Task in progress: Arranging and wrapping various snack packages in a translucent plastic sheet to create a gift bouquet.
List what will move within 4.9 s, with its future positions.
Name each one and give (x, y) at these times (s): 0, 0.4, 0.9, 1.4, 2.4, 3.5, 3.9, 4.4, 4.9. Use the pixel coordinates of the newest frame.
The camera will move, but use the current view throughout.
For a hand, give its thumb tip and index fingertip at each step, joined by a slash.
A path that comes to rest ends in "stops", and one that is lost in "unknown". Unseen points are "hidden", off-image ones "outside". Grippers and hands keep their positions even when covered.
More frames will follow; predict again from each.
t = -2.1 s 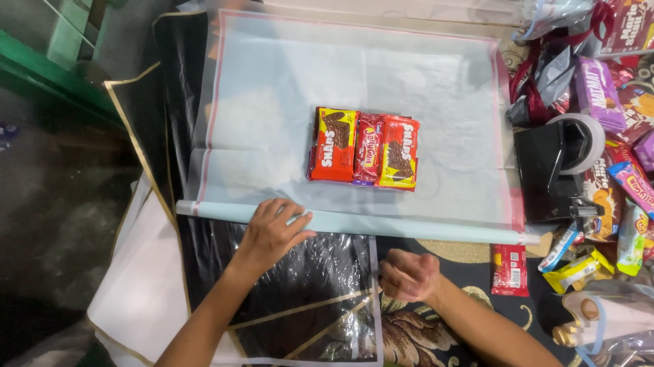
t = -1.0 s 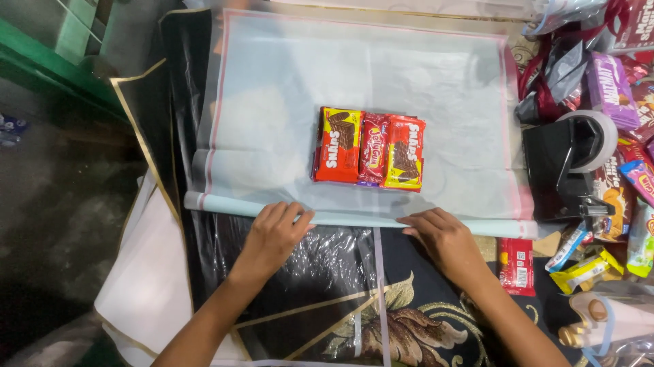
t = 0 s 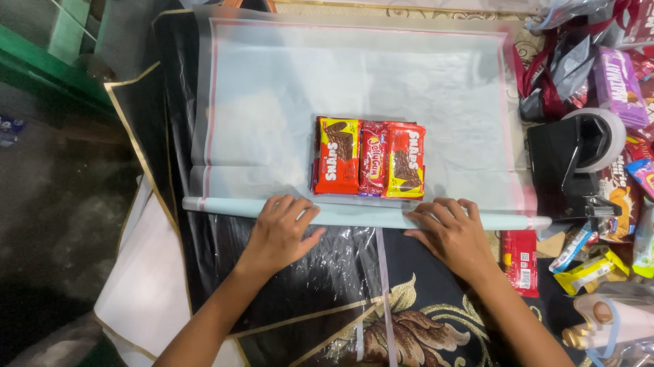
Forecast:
bundle of red snack packs: (370, 158) (370, 158) (370, 158) (370, 158) (376, 159) (383, 155) (423, 147) (449, 150) (446, 150)
strip of clear tape: hidden hidden hidden hidden hidden hidden hidden (605, 182) (620, 202)
left hand: (320, 228)/(316, 213) (317, 223)/(315, 211) (318, 214)/(315, 207) (317, 203)/(312, 200) (364, 201)/(361, 196) (368, 194)/(370, 190) (372, 194)/(372, 188) stops
right hand: (407, 229)/(411, 217) (409, 224)/(412, 217) (425, 217)/(421, 206) (417, 208)/(428, 196) (379, 195)/(387, 197) (389, 198)/(396, 192) (550, 180)/(549, 186) (619, 188)/(602, 193) (641, 217)/(627, 217)

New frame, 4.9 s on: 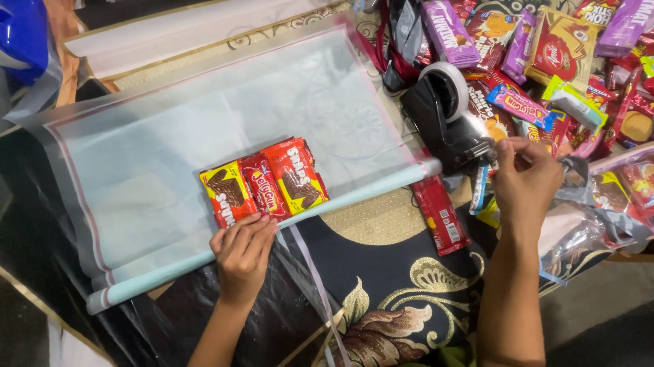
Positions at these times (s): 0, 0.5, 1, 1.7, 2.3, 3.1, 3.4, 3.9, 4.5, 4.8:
strip of clear tape: (484, 135) (490, 151) (486, 154) (491, 153) (303, 211) (284, 204) (285, 205) (286, 204) (284, 206) (282, 207)
left hand: (276, 229)/(273, 223) (276, 229)/(274, 223) (277, 228)/(275, 223) (278, 230)/(275, 223) (271, 226)/(272, 222) (268, 225)/(260, 208) (267, 226)/(268, 213) (263, 224)/(270, 216) (258, 224)/(269, 214) (257, 224)/(270, 214)
right hand: (504, 140)/(495, 144) (508, 156)/(498, 166) (488, 164)/(482, 167) (502, 164)/(495, 169) (311, 219)/(304, 202) (280, 230)/(296, 181) (280, 232)/(301, 181) (280, 232)/(304, 181) (279, 234)/(303, 181) (280, 234)/(298, 181)

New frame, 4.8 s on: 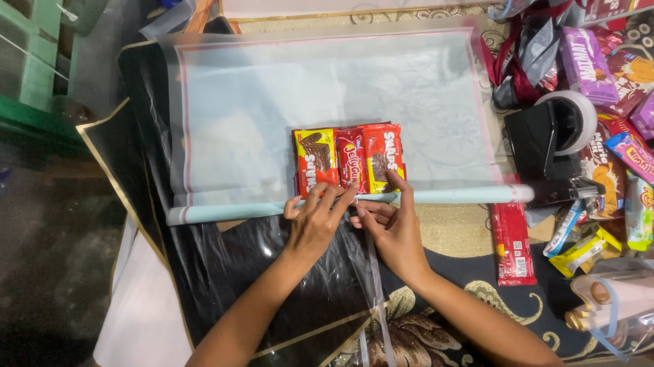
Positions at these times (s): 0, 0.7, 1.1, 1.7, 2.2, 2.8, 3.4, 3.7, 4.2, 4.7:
pale blue translucent wrapping sheet: (336, 123) (337, 123) (334, 124) (330, 126) (331, 124) (330, 127) (325, 141) (326, 140) (335, 128) (363, 155)
bundle of red snack packs: (348, 161) (349, 161) (347, 161) (345, 162) (345, 161) (345, 161) (346, 164) (344, 163) (343, 149) (350, 128)
left hand: (340, 196)/(354, 191) (342, 196)/(354, 190) (346, 199)/(353, 193) (341, 222)/(352, 215) (355, 218)/(344, 206) (357, 220)/(342, 207) (360, 222)/(347, 200) (360, 227)/(343, 198) (350, 217)/(328, 187) (339, 175)/(293, 127)
right hand: (363, 212)/(394, 168) (358, 208)/(383, 165) (361, 217)/(380, 163) (374, 199)/(368, 165) (332, 97)/(316, 49) (327, 95)/(336, 43) (345, 137)/(357, 107) (347, 135)/(361, 103) (374, 124)/(375, 125) (388, 162)/(382, 146)

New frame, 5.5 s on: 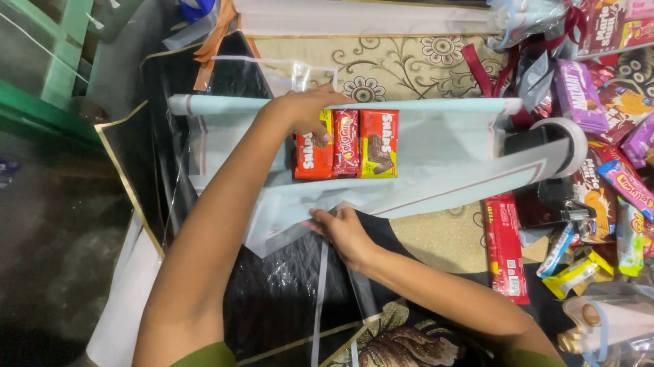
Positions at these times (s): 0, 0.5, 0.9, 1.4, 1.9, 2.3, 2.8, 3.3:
pale blue translucent wrapping sheet: (353, 168) (347, 179) (346, 191) (347, 193) (346, 193) (348, 188) stops
left hand: (325, 141)/(349, 102) (351, 187)/(338, 131) (320, 248)/(310, 204) (289, 267)/(262, 228) (335, 299)/(343, 262) (336, 271)/(328, 270) (321, 272)/(307, 275) (318, 264)/(293, 254)
right hand: (309, 207)/(321, 213) (315, 283)/(318, 269) (397, 254)/(391, 219) (433, 239)/(453, 208) (366, 290)/(359, 261) (361, 272)/(377, 270) (367, 264)/(381, 263) (369, 265)/(381, 259)

